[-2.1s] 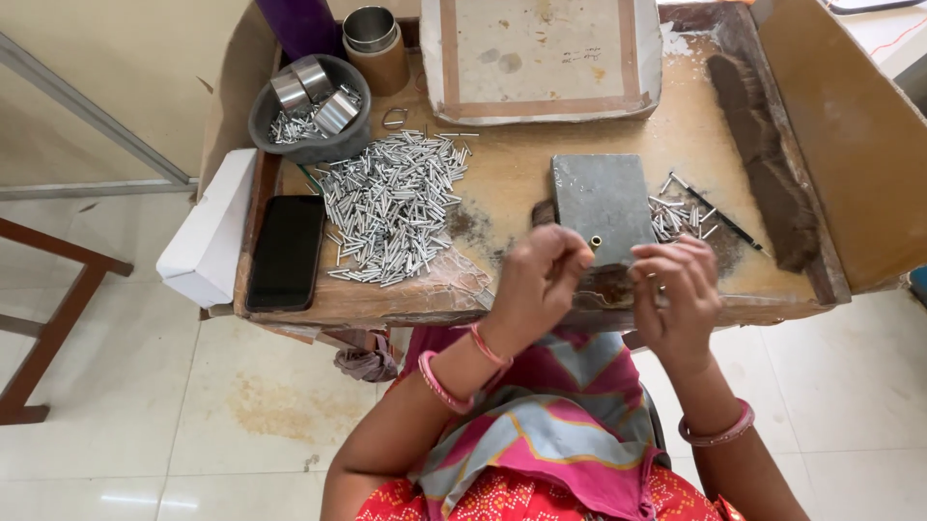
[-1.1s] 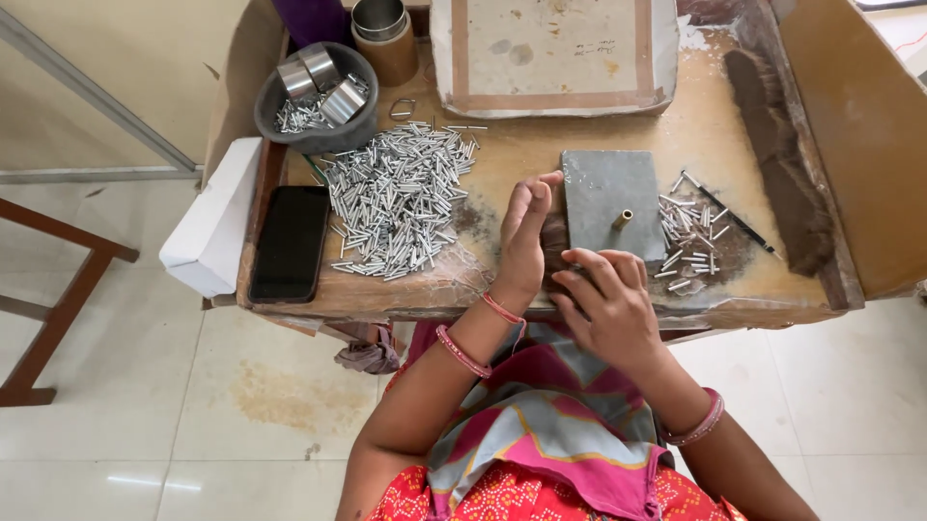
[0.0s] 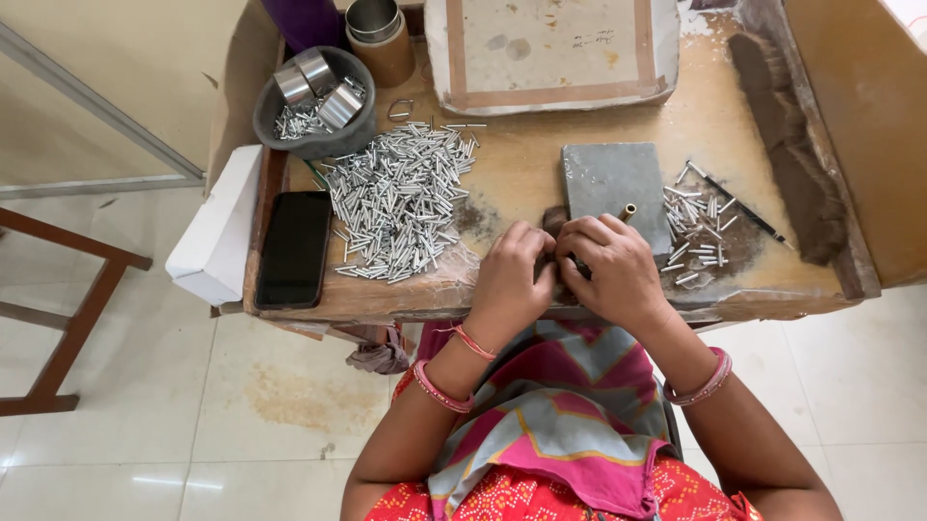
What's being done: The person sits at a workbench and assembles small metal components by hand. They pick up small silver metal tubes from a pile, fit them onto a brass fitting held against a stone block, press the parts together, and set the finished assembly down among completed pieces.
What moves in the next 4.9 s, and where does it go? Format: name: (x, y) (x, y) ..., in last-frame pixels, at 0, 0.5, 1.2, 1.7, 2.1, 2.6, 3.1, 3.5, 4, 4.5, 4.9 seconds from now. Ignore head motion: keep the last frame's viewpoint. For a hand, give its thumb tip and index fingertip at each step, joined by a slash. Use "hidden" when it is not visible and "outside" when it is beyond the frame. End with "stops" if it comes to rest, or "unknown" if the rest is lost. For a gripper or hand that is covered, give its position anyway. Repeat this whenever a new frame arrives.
small silver metal tube: hidden hidden hidden hidden hidden hidden hidden (613, 292) (616, 303) (618, 314) (621, 317)
left hand: (550, 264)/(549, 247) (559, 273)/(554, 245) (544, 269)/(536, 206) (589, 321)/(609, 287) (591, 311)/(594, 307) (568, 297)/(567, 294) (466, 220)/(469, 215) (604, 294)/(610, 286) (607, 327)/(615, 308) (609, 322)/(607, 318) (615, 324)/(601, 320)
right hand: (563, 264)/(564, 253) (597, 278)/(599, 270) (588, 306)/(585, 294) (616, 314)/(610, 308) (607, 347)/(596, 323) (619, 314)/(617, 302) (624, 295)/(622, 288) (632, 295)/(621, 290) (626, 318)/(611, 307) (644, 323)/(639, 317) (646, 323)/(644, 315)

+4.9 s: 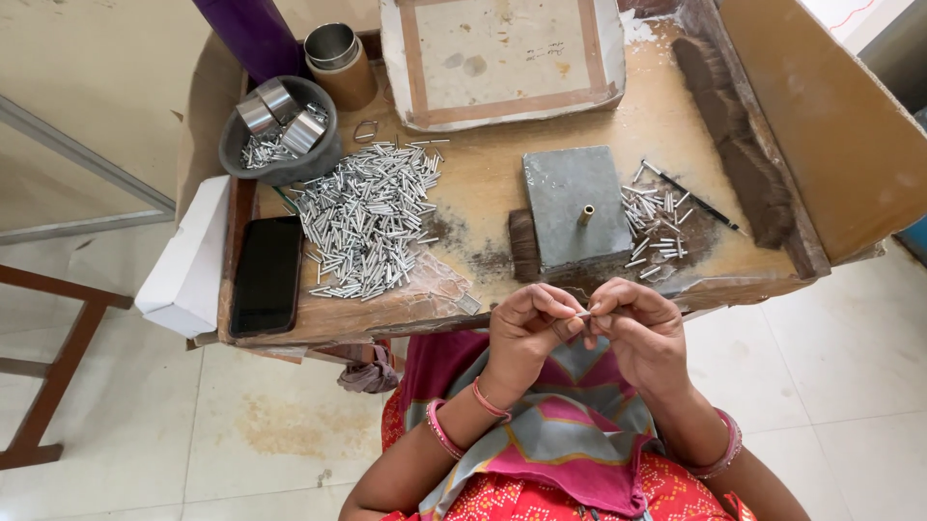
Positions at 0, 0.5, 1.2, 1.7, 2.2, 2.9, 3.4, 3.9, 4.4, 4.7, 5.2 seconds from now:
small silver metal tube: (584, 314) (579, 313) (590, 321) (585, 324) (583, 324) (584, 323) (600, 289) (617, 253) hidden hidden hidden
left hand: (578, 321)/(565, 318) (573, 321)/(561, 317) (579, 325)/(573, 321) (578, 328)/(566, 324) (578, 322)/(564, 325) (582, 322)/(567, 328) (567, 300)/(555, 307) (526, 220)/(521, 215) (514, 192)/(522, 180) (479, 200)/(510, 192) (503, 266)/(511, 245)
right hand: (608, 317)/(604, 309) (598, 320)/(593, 312) (601, 324)/(599, 305) (596, 325)/(604, 315) (593, 328)/(597, 319) (591, 325)/(596, 318) (577, 307)/(578, 294) (624, 245)/(627, 236) (529, 274)/(523, 257) (532, 261)/(529, 252) (530, 256)/(530, 246)

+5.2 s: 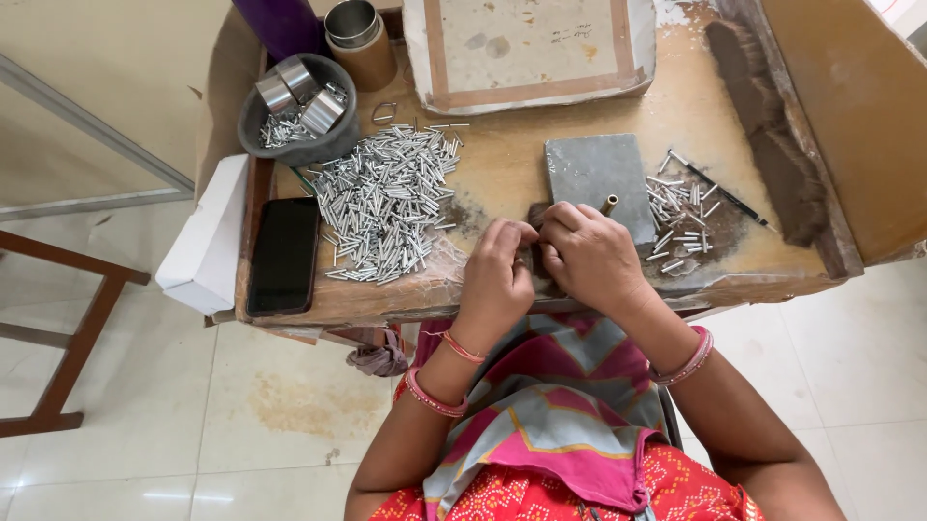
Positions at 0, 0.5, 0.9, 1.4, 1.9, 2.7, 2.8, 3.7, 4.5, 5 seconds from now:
small brass tube fitting: (608, 204) (608, 204) (608, 204) (608, 204) (608, 204) (600, 224) (589, 234) stops
left hand: (519, 258)/(529, 237) (535, 256)/(529, 245) (529, 251)/(534, 228) (557, 299)/(582, 277) (571, 296)/(568, 297) (609, 230)/(601, 215) (602, 238)/(590, 225) (586, 245)/(581, 232) (596, 255)/(585, 223) (593, 283)/(587, 283)
right hand: (547, 249)/(547, 239) (568, 250)/(569, 244) (574, 313)/(569, 298) (589, 302)/(589, 291) (576, 337)/(577, 319) (626, 278)/(622, 272) (627, 272)/(621, 268) (597, 256)/(592, 215) (617, 228)/(618, 225) (614, 279)/(615, 266)

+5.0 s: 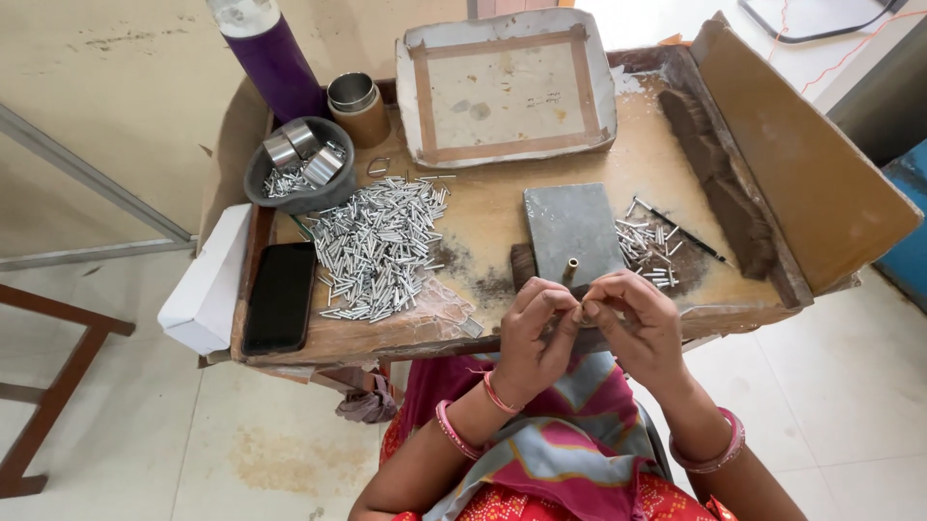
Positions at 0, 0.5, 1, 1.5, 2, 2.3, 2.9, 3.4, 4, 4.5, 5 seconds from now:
left hand: (576, 306)/(570, 305) (557, 337)/(553, 341) (456, 272)/(455, 267) (551, 312)/(555, 305) (569, 334)/(578, 318) (573, 344)/(580, 328) (587, 344)/(574, 339) (584, 340)/(571, 337) (589, 348)/(579, 341) (590, 344)/(580, 344) (594, 345)/(581, 351)
right hand: (595, 303)/(595, 291) (570, 349)/(572, 322) (584, 346)/(581, 337) (581, 331)/(582, 325) (598, 323)/(586, 323) (598, 345)/(583, 331) (615, 339)/(608, 333) (607, 341)/(602, 333) (612, 346)/(604, 330) (608, 346)/(605, 329) (608, 347)/(614, 338)

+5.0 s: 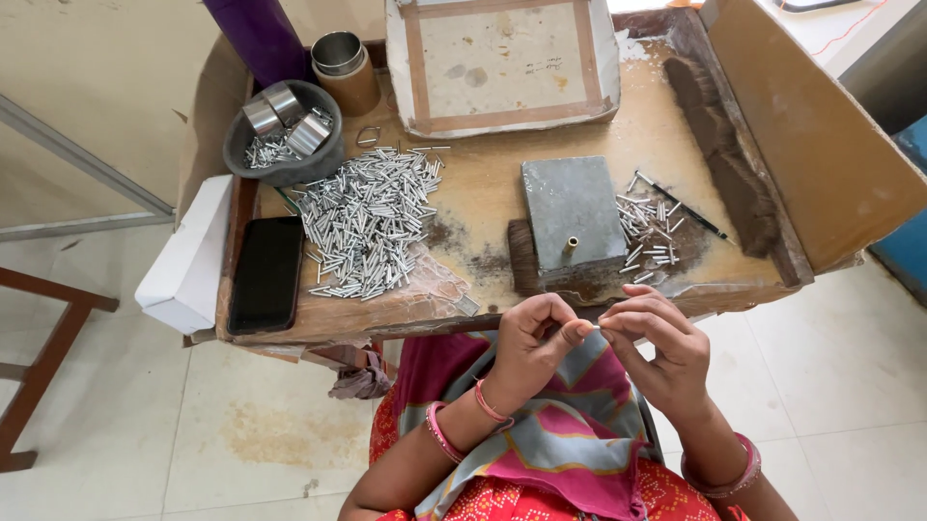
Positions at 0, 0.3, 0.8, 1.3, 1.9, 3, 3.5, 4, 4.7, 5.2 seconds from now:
left hand: (588, 326)/(574, 332) (593, 332)/(574, 334) (593, 334)/(576, 340) (592, 342)/(574, 342) (592, 345)/(571, 354) (520, 279)/(522, 265) (525, 249)/(519, 229) (504, 283)/(511, 269) (525, 307)/(521, 276) (523, 290)/(530, 275)
right hand: (603, 329)/(609, 319) (598, 337)/(604, 329) (601, 336)/(608, 329) (602, 345)/(606, 336) (601, 355)/(605, 345) (573, 249)/(568, 225) (538, 294)/(538, 278) (527, 291)/(526, 278) (556, 323)/(557, 311) (560, 323)/(556, 311)

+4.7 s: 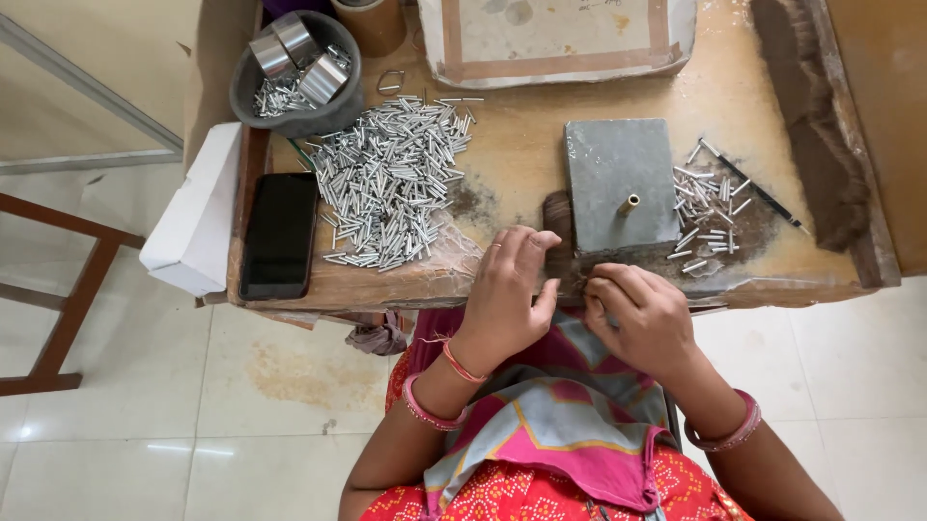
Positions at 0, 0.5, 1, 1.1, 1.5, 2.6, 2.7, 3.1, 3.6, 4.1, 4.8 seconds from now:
left hand: (555, 277)/(554, 242) (554, 258)/(565, 241) (592, 310)/(601, 303) (596, 298)/(597, 295) (626, 250)/(627, 234) (624, 212)/(618, 200) (624, 211)/(618, 200) (623, 218)/(619, 201) (628, 273)/(620, 271) (587, 310)/(577, 310) (526, 257)/(539, 231)
right hand: (588, 295)/(590, 283) (593, 295)/(589, 282) (605, 319)/(600, 301) (600, 319)/(602, 293) (653, 245)/(653, 238) (642, 223)/(633, 185) (645, 224)/(633, 186) (641, 195)/(641, 182) (647, 273)/(648, 262) (609, 322)/(605, 303) (564, 252)/(559, 231)

